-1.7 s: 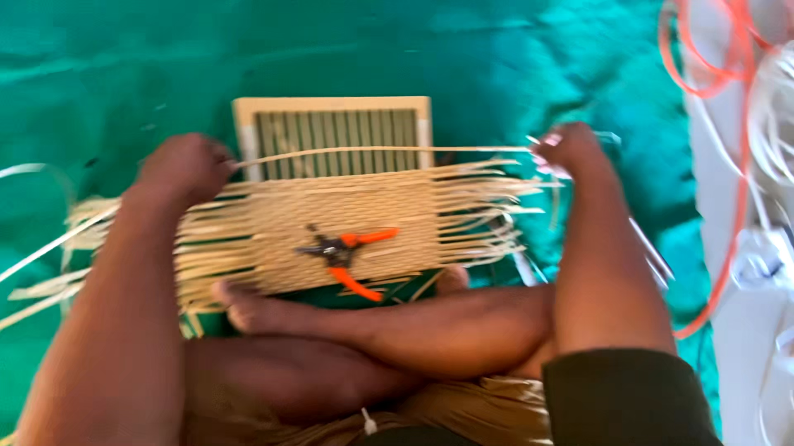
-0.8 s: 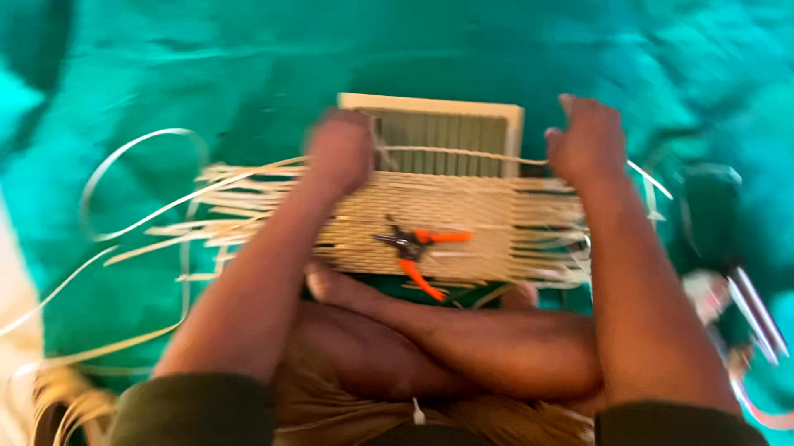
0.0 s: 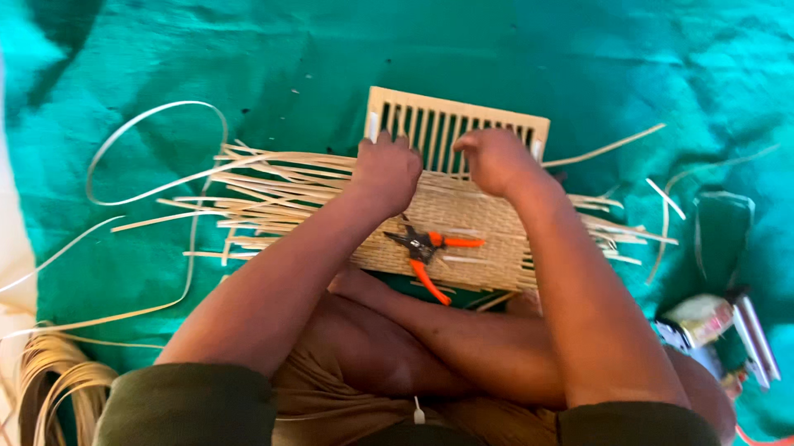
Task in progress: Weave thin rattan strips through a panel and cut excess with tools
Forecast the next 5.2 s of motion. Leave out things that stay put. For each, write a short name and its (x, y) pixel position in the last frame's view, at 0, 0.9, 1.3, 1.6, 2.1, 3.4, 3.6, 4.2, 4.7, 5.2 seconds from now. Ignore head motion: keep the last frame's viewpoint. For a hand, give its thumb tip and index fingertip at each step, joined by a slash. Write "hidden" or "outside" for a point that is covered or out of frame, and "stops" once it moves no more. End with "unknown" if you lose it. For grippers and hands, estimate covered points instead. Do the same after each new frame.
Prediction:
long thin rattan strip: (428, 175) (490, 186) (159, 109) stops
left hand: (410, 171)/(406, 165) (477, 214)/(482, 189) (444, 197)/(445, 176) (421, 248)/(417, 223) (405, 282)/(402, 262) (387, 279)/(387, 279) (379, 278)/(374, 280) (376, 281)/(365, 279) (378, 278)/(372, 273) (377, 242)/(375, 240)
right hand: (467, 146)/(455, 150) (523, 176)/(515, 180) (498, 208)/(492, 201) (468, 255)/(461, 237) (432, 325)/(442, 304) (559, 369)/(574, 327) (572, 383)/(592, 346) (565, 383)/(586, 374) (587, 445)/(607, 424) (631, 364)/(649, 347)

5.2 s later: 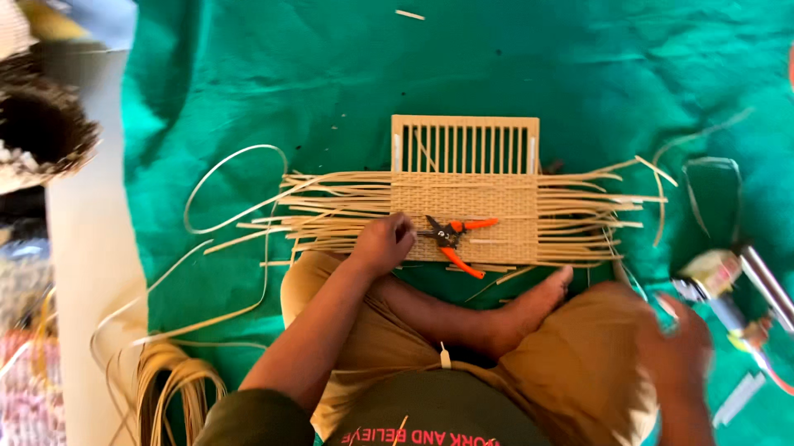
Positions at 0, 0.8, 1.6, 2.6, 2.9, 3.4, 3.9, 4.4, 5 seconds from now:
orange-handled cutters: (448, 237) (451, 240) (349, 235) (429, 257) stops
long thin rattan strip: (227, 159) (260, 191) (304, 204) (421, 161) (407, 155) (397, 163) (396, 167) (391, 166) (412, 166)
left hand: (411, 235)/(409, 234) (279, 192)/(279, 194) (307, 212)/(312, 213) (416, 156)/(418, 161) (394, 154)/(389, 165) (383, 161)/(378, 170) (371, 167)/(370, 174) (365, 163)/(364, 172) (378, 168)/(378, 175)
right hand: (647, 311)/(661, 295) (458, 268)/(461, 226) (344, 243)/(344, 248) (429, 162)/(426, 165) (414, 154)/(418, 163) (406, 162)/(406, 159) (422, 162)/(425, 166) (416, 155)/(418, 162) (444, 159)/(442, 166)

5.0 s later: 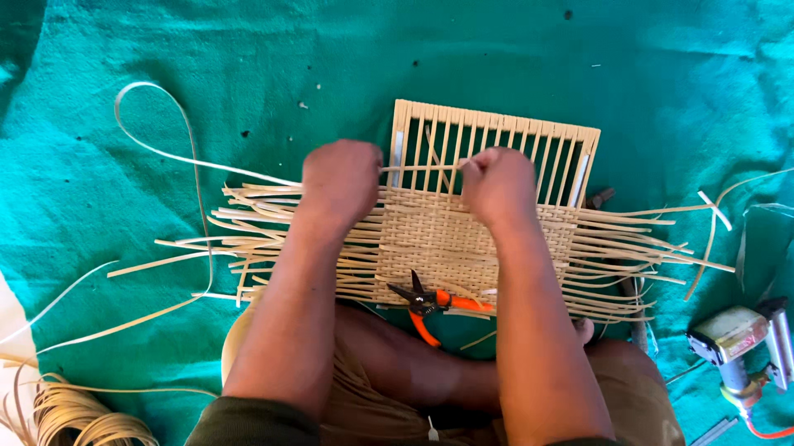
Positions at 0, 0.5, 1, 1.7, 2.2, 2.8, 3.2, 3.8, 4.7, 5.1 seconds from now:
long thin rattan strip: (416, 168) (430, 168) (421, 169) (440, 170) (450, 171) (463, 171) (467, 172) (484, 173) (541, 189) (522, 186)
left hand: (369, 175)/(367, 182) (368, 178)/(372, 186) (351, 170)/(347, 179) (366, 170)/(370, 179) (358, 170)/(360, 172) (354, 169)/(350, 176) (363, 167)/(360, 176) (377, 169)/(369, 175) (399, 181)/(388, 181) (369, 177)/(358, 179)
right hand: (463, 171)/(457, 178) (484, 170)/(481, 172) (504, 161)/(508, 161) (531, 171)/(534, 174) (545, 171)/(550, 172) (568, 171)/(570, 187) (574, 170)/(577, 186) (602, 172)/(589, 173) (682, 216)/(681, 231) (687, 207)/(675, 215)

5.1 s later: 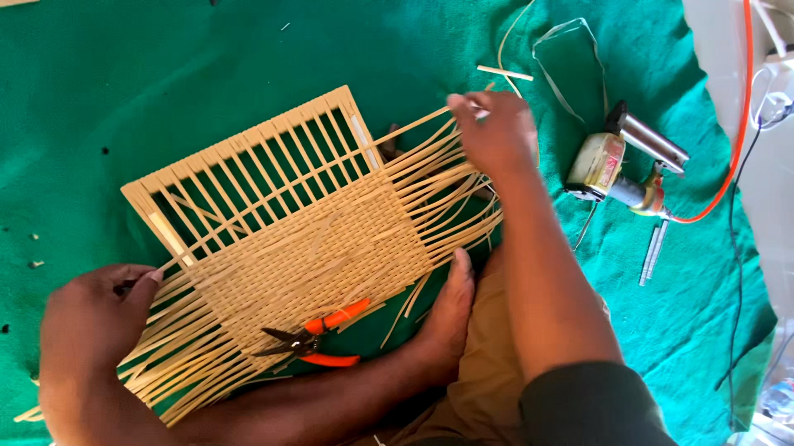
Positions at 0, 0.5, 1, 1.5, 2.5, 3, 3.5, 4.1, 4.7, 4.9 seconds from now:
orange-handled cutters: (305, 341) (305, 341) (305, 341) (305, 341) (305, 341) (305, 341) (305, 341) (293, 345) (267, 381) outside
long thin rattan strip: (304, 178) (319, 174) (269, 198) (225, 217) (312, 208) (347, 187) (155, 295) (15, 419) outside outside
left hand: (154, 275)/(155, 279) (170, 263)/(170, 266) (177, 263)/(169, 254) (261, 277)/(215, 230) (335, 254)/(303, 217) (368, 247)/(336, 192) (244, 265)/(221, 228) (80, 333)/(83, 319) outside/(36, 432) outside
right hand: (451, 96)/(462, 104) (486, 85)/(493, 95) (358, 153)/(342, 87) (246, 220)/(233, 215) (318, 199)/(319, 203) (363, 173)/(356, 172) (347, 311)/(340, 290) (319, 358)/(291, 303) (284, 391)/(256, 337) outside/(193, 429)

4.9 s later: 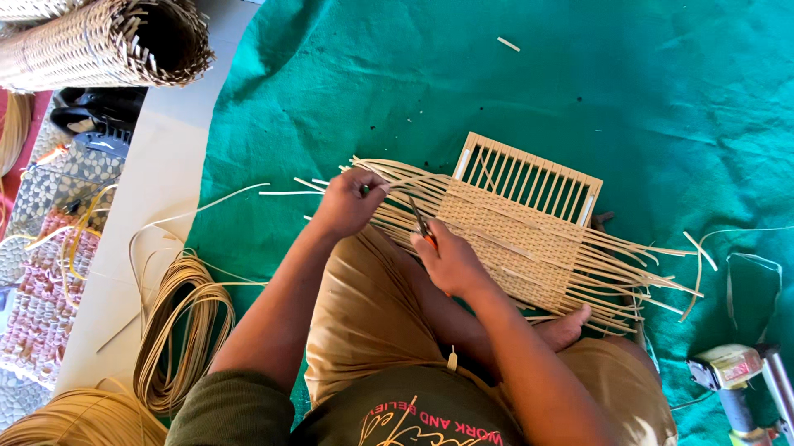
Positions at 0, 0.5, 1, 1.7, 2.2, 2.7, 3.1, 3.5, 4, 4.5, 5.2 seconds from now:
orange-handled cutters: (423, 224) (424, 228) (447, 253) (476, 283) stops
long thin rattan strip: (385, 186) (388, 199) (383, 297) (462, 236) (485, 290) (382, 285) (519, 280) (493, 373) (499, 264) (502, 302) (509, 221)
left hand: (384, 189)/(387, 186) (389, 195)/(392, 194) (516, 317)/(524, 311) (415, 270)/(410, 279) (473, 290)/(476, 286) (468, 321)/(465, 316) (433, 236)/(421, 249) (525, 340)/(485, 332) (442, 241)/(434, 220) (462, 274)/(450, 273) (502, 226)/(491, 231)
right hand: (415, 242)/(419, 228) (412, 239)/(414, 233) (440, 298)/(449, 263) (697, 313)/(667, 302) (516, 323)/(499, 308) (535, 328)/(515, 291) (651, 333)/(649, 359) (514, 323)/(506, 327) (594, 320)/(583, 319) (556, 301)/(553, 299) (510, 225)/(517, 238)

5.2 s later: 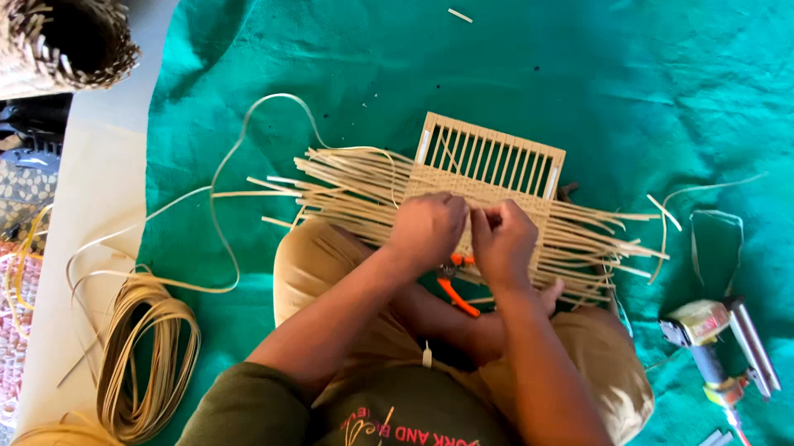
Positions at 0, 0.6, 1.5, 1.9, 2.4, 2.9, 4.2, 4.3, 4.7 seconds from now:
long thin rattan strip: (468, 207) (410, 136) (420, 154) (421, 156) (417, 160) (416, 157) (440, 157) stops
left hand: (463, 212)/(453, 218) (403, 140)/(403, 139) (416, 153)/(414, 159) (405, 155)/(406, 163) (386, 154)/(387, 161) (386, 151)/(387, 160) (404, 148)/(407, 156) stops
right hand: (472, 210)/(480, 223) (424, 166)/(422, 160) (429, 175)/(435, 154) (435, 164)/(440, 155) (451, 166)/(462, 168) (448, 162)/(455, 166) (479, 165)/(478, 171) (492, 163)/(492, 167) (494, 167)/(494, 166)

